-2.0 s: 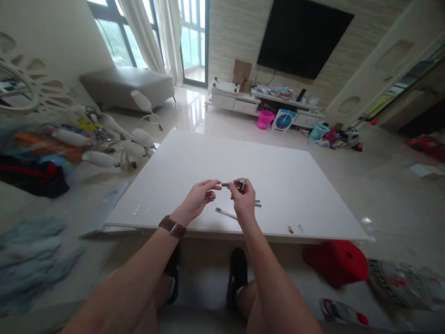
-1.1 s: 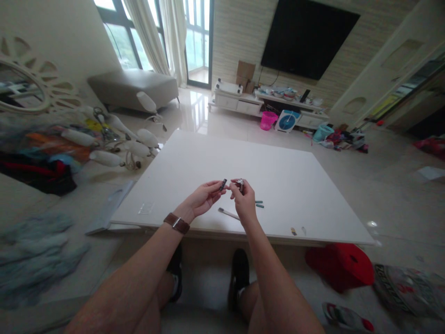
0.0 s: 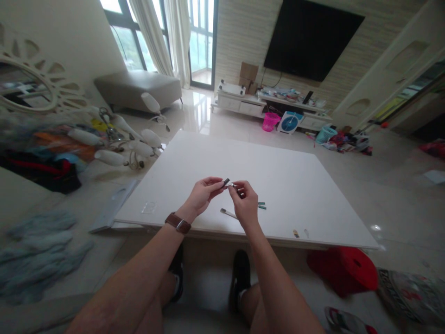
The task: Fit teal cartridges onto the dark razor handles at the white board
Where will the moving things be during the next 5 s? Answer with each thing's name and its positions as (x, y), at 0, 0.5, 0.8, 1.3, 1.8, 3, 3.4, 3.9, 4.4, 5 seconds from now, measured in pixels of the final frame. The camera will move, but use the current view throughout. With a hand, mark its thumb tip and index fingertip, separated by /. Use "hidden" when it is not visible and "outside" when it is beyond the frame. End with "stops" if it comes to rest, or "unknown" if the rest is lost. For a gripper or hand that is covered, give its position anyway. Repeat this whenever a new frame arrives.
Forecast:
dark razor handle: (238, 189) (237, 192) (236, 192) (234, 195) (233, 194) (235, 196) (235, 193) (234, 193) (236, 191) (231, 205)
left hand: (225, 183)/(222, 181) (225, 185)/(222, 181) (225, 189)/(222, 181) (224, 188)/(221, 179) (225, 188)/(222, 181) (225, 195)/(225, 186) (225, 190)/(223, 182) (225, 190)/(222, 182) (222, 184)/(221, 180) (228, 187)/(229, 182)
right hand: (231, 186)/(232, 185) (229, 188)/(230, 190) (228, 188)/(230, 190) (226, 189)/(228, 192) (226, 188)/(228, 193) (226, 192)/(228, 197) (227, 188)/(229, 193) (226, 188)/(227, 192) (230, 185)/(233, 189) (230, 184)/(226, 190)

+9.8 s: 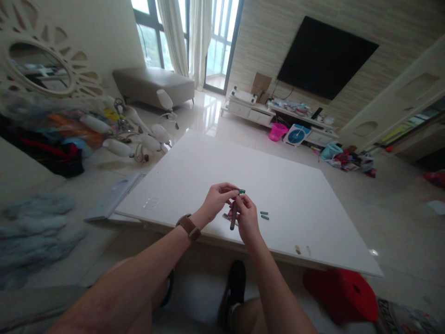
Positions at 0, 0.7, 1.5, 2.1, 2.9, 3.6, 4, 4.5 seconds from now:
dark razor handle: (234, 213) (236, 213) (236, 210) (239, 208) (240, 207) (239, 207) (240, 208) (271, 224)
teal razor cartridge: (241, 191) (244, 191) (235, 189) (242, 187) (243, 187) (242, 187) (244, 188) (272, 206)
left hand: (239, 193)/(239, 192) (238, 190)/(240, 187) (207, 179)/(226, 176) (203, 183)/(218, 178) (204, 183)/(218, 178) stops
right hand: (236, 195)/(234, 201) (239, 194)/(235, 198) (238, 193)/(231, 199) (244, 192)/(236, 195) (244, 191)/(238, 195) (243, 191)/(237, 195) (245, 191)/(239, 195) (271, 208)/(268, 211)

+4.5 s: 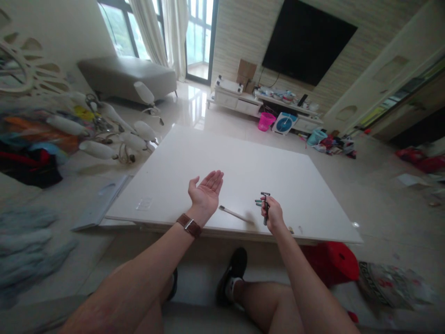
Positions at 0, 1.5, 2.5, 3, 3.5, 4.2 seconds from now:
dark razor handle: (266, 211) (266, 208) (237, 213) (238, 204) (223, 201) (205, 205)
teal razor cartridge: (265, 194) (256, 206) (251, 205) stops
left hand: (200, 177)/(213, 172) (202, 177)/(212, 170) (238, 189)/(238, 188) (206, 183)/(201, 182) unknown
right hand: (265, 196)/(262, 199) (261, 209)/(262, 212) (233, 213)/(231, 216) (236, 206)/(235, 205) (224, 206)/(220, 201) (203, 204)/(203, 202)

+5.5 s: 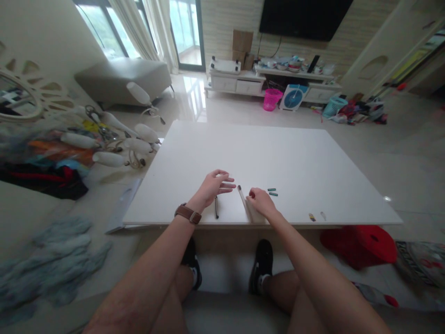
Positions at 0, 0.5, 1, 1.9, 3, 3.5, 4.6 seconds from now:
teal razor cartridge: hidden (253, 196) (252, 190) (248, 190) (244, 192) (242, 192) (239, 187)
left hand: (230, 176)/(229, 176) (223, 175)/(226, 176) (226, 176)/(229, 178) (230, 179)/(234, 182) (230, 179)/(234, 182) (230, 180)/(234, 183) (237, 184)/(240, 188)
right hand: (248, 197)/(249, 197) (257, 199)/(251, 199) (254, 187)/(250, 185) (246, 190)/(245, 188) (246, 193)/(242, 194) (246, 193)/(242, 194) (244, 189)/(240, 190)

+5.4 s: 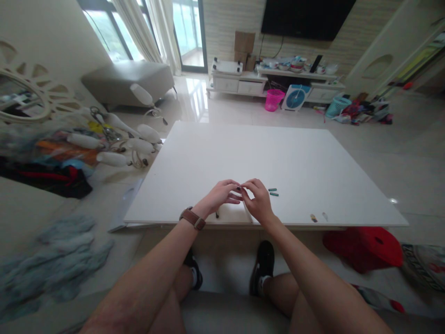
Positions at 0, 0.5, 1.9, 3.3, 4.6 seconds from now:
teal razor cartridge: (274, 195) hidden (255, 179) (241, 189) (233, 188)
teal razor cartridge: (273, 190) (273, 190) (273, 190) (273, 190) (262, 194)
left hand: (240, 187)/(241, 187) (237, 183)/(239, 185) (232, 177)/(238, 180) (241, 188)/(241, 183) (233, 183)/(236, 180)
right hand: (243, 189)/(239, 189) (265, 192)/(263, 189) (257, 182)/(255, 182) (250, 189)/(245, 187) (266, 200)/(261, 197)

